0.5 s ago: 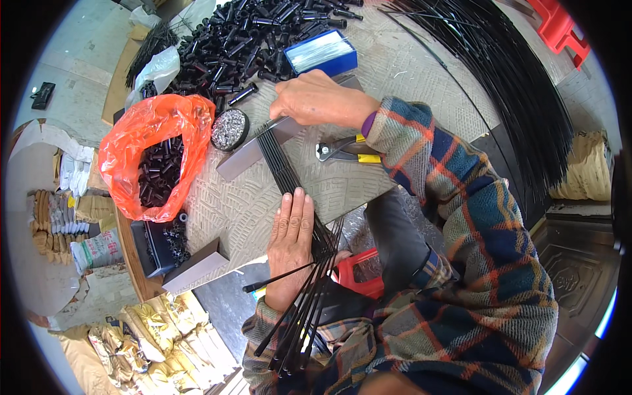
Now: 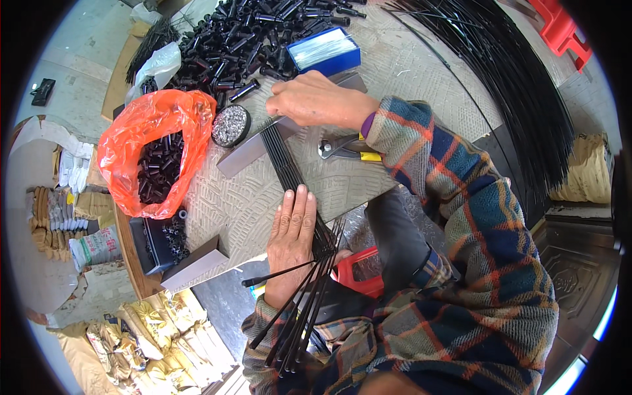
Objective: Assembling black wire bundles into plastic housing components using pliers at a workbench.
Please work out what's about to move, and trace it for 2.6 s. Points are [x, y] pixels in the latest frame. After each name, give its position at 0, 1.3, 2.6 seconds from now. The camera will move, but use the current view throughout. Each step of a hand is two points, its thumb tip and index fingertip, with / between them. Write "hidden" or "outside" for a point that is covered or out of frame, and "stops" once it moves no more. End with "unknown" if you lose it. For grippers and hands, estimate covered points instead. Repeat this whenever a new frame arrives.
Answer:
bundle of black wire ribs: [318, 233] [321, 234] [302, 194]
short thin silver wire: [271, 121] [270, 123] [250, 114]
left hand: [346, 249]/[309, 197] [351, 250]/[317, 199] [303, 218]/[308, 176]
right hand: [285, 111]/[281, 112] [281, 110]/[273, 105] [315, 46]/[318, 48]

